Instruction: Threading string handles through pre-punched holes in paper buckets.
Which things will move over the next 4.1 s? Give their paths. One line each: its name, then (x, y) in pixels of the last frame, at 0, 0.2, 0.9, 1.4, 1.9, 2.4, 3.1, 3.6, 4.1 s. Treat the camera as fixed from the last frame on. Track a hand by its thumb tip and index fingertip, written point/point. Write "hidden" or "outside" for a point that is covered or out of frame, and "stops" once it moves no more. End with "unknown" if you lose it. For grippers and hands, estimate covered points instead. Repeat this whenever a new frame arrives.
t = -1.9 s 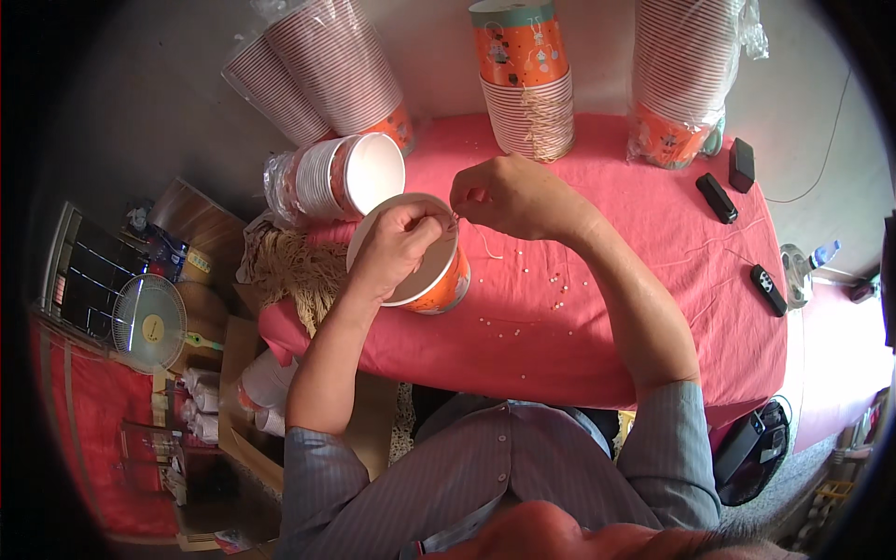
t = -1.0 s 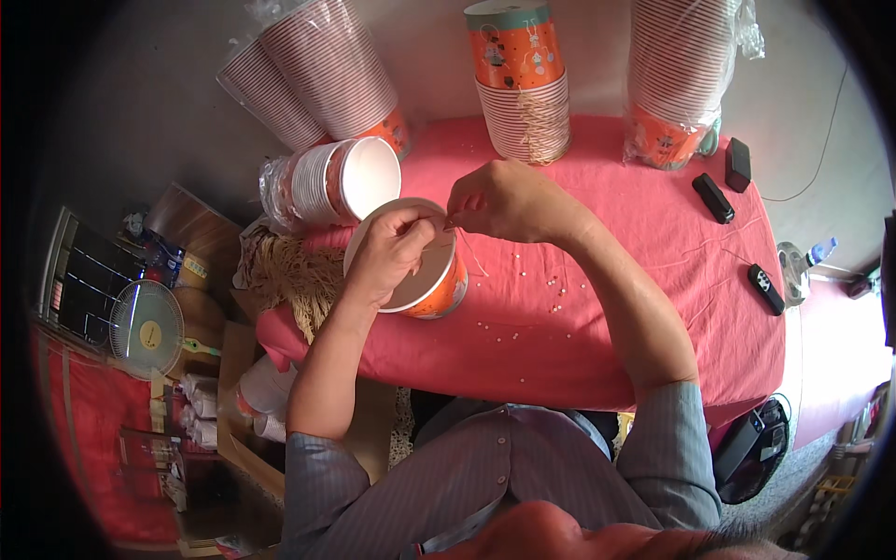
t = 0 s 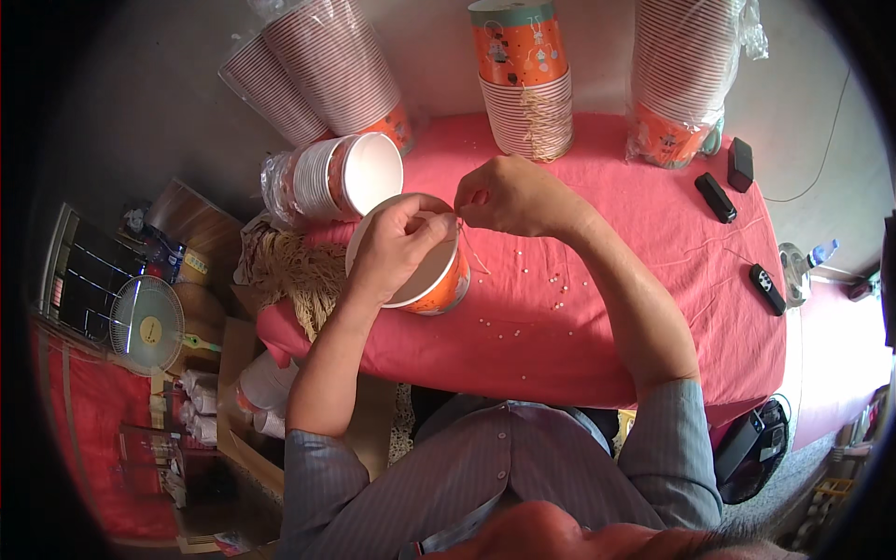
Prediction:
tan string handle: (461, 230) (460, 229) (457, 231) (458, 230) (452, 218) stops
left hand: (446, 216)/(452, 219) (447, 220)/(451, 220) (433, 215)/(446, 215) (436, 215)/(449, 219) (433, 208)/(445, 214) (431, 211)/(447, 205) (423, 219)/(446, 209) stops

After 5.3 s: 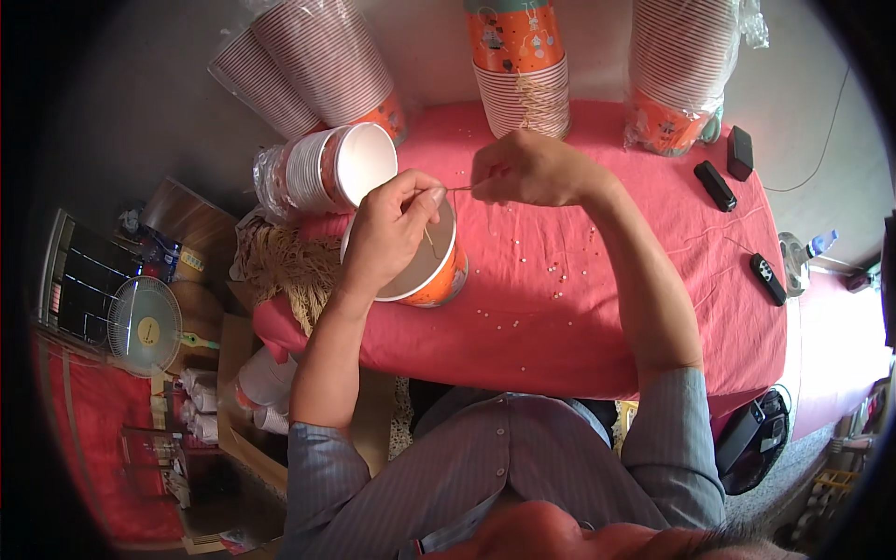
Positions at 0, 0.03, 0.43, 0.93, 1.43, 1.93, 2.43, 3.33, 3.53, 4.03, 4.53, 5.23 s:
orange Halloween paper bucket: (417, 260) (417, 260) (422, 262) (428, 259) (402, 246) (480, 252) (439, 248) (452, 242) (440, 249) (436, 252) (437, 257) (442, 247)
tan string handle: (456, 189) (459, 188) (459, 187) (465, 178) (517, 141) (555, 158) (551, 159) (424, 164) (399, 199) (405, 200) (396, 209) (396, 235)
left hand: (439, 195)/(440, 203) (439, 196)/(439, 203) (461, 200)/(459, 184) (455, 203)/(456, 194) (458, 226)/(462, 224) (447, 230)/(450, 221) (497, 288)/(490, 283) (395, 226)/(411, 213) (374, 219)/(397, 203) (363, 233)/(373, 227) (399, 235)/(404, 224) (387, 249)/(380, 235)
right hand: (485, 195)/(486, 192) (488, 191)/(489, 189) (474, 175)/(475, 175) (485, 157)/(493, 160) (620, 32)/(612, 46) (669, 35)/outside (652, 28)/(616, 12) (475, 172)/(425, 135) (445, 201)/(399, 176) (435, 209)/(405, 181) (430, 213)/(393, 188) (409, 242)/(405, 238)

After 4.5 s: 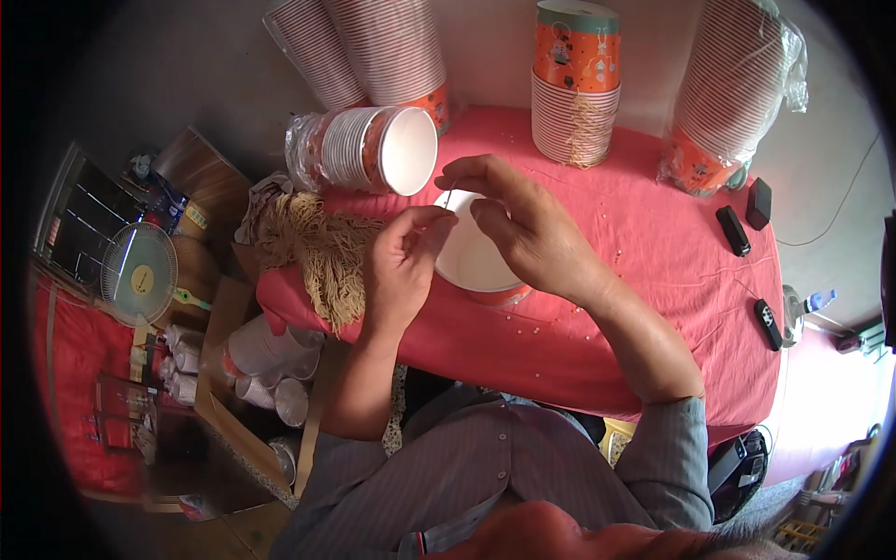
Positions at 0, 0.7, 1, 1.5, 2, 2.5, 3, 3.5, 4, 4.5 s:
orange Halloween paper bucket: (479, 252) (488, 243) (487, 242) (483, 242) (485, 248) (476, 221) (472, 226) (477, 227) (486, 229) (493, 225)
tan string handle: (449, 197) (442, 223) (440, 228) (453, 211) (458, 223) (481, 188) (521, 205) (525, 211) (530, 214) (540, 210)
left hand: (446, 223)/(450, 214) (430, 235)/(428, 220) (422, 238)/(425, 222) (414, 243)/(413, 232) (438, 210)/(438, 221) (410, 245)/(414, 245) (412, 261)/(416, 261) (414, 263)/(418, 264) (421, 263)/(423, 264) (428, 254)/(433, 251)
right hand: (487, 207)/(455, 175) (453, 232)/(448, 228) (459, 237)/(457, 231) (474, 219)/(471, 210) (476, 232)/(472, 222) (460, 256)/(454, 254) (452, 265)/(453, 266) (457, 271)/(458, 271) (462, 271)/(463, 272) (459, 267)/(458, 265)

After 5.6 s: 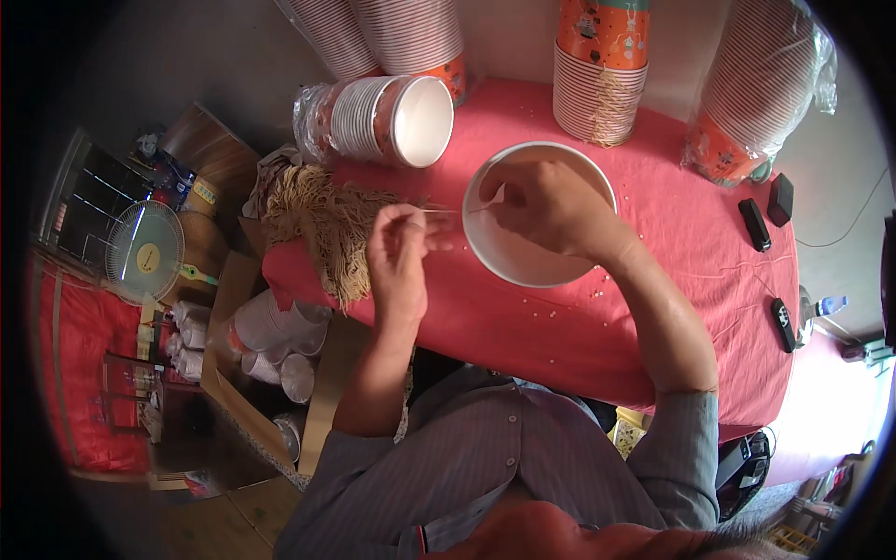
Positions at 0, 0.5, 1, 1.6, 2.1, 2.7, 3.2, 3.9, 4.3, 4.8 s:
orange Halloween paper bucket: (536, 220) (556, 192) (562, 233) (544, 232) (544, 233) (542, 237) (537, 226) stops
tan string handle: (469, 210) (471, 169) (469, 172) (481, 200) (487, 192) (507, 206) (494, 201) (494, 182) (496, 199) (485, 201)
left hand: (417, 214)/(419, 212) (455, 171)/(461, 158) (481, 224)/(490, 186) (479, 205)/(483, 202) (463, 195)/(476, 206) (496, 216)/(497, 213) (474, 199)/(480, 209) (475, 192)/(482, 201) (478, 195)/(484, 199) (475, 202)/(487, 208)
right hand: (497, 210)/(486, 194) (484, 190)/(476, 181) (471, 185)/(461, 199) (487, 180)/(478, 192) (497, 158)/(488, 171) (501, 174)/(493, 177) (538, 190)/(536, 179) (522, 173)/(517, 171) (526, 204)/(529, 198) (493, 194)/(488, 191)

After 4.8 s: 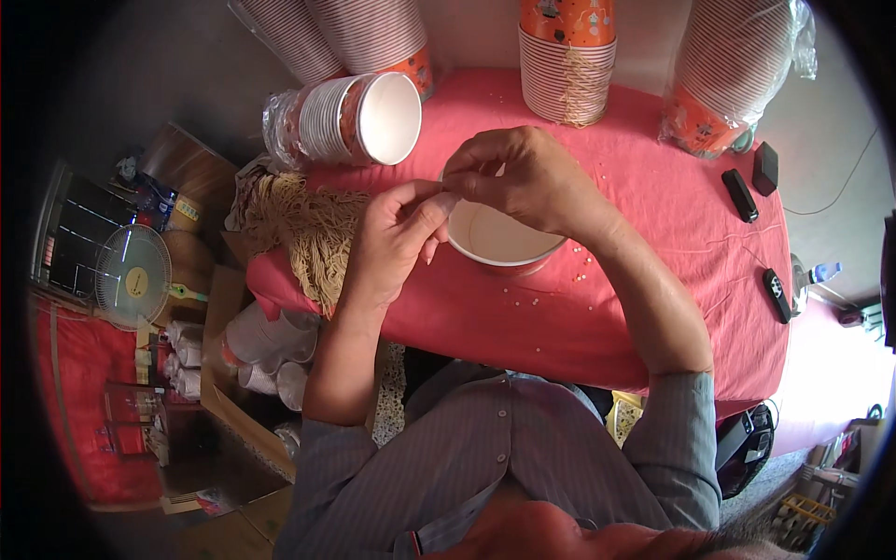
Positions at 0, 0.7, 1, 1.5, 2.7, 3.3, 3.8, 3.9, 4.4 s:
left hand: (443, 195)/(457, 199) (447, 199)/(458, 206) (438, 197)/(453, 208) (434, 195)/(447, 209) (448, 209)/(451, 217) (443, 212)/(445, 218) (447, 209)/(450, 216) (445, 208)/(451, 215) (433, 206)/(447, 208)
right hand: (461, 185)/(456, 183) (445, 187)/(439, 183) (461, 198)/(455, 191) (472, 197)/(469, 189) (465, 191)/(457, 182) (471, 206)/(458, 199) (473, 203)/(461, 194) stops

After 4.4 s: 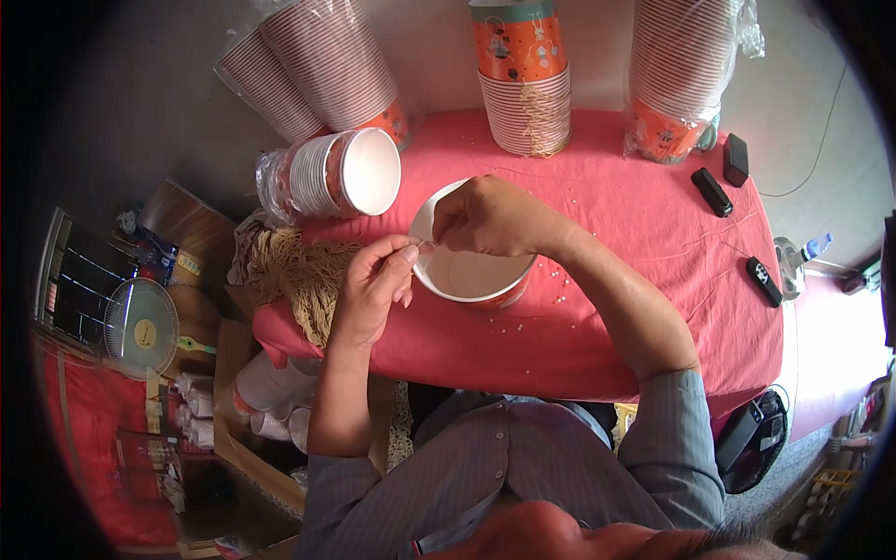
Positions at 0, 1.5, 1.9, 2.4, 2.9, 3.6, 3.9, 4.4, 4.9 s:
orange Halloween paper bucket: (475, 249) (477, 251) (474, 243) (476, 243) (478, 245) (475, 245) (482, 235) (426, 227) (412, 240)
tan string handle: (426, 245) (451, 221) (451, 209) (469, 202) (421, 262) (419, 268) (515, 201) (468, 248) (442, 220)
left hand: (413, 250)/(427, 250) (442, 236)/(440, 228) (411, 262)/(411, 260) (413, 266)/(416, 256) (416, 275)/(420, 264) (421, 276)/(420, 266) (440, 290)/(438, 272) (404, 282)/(404, 277) (375, 252)/(372, 246)
right hand: (454, 242)/(444, 237) (462, 215)/(454, 210) (501, 166)/(494, 158) (437, 270)/(420, 249) (428, 249)/(423, 246) (428, 261)/(423, 256) (429, 286)/(420, 279) (511, 225)/(501, 220) (491, 249)/(469, 221)

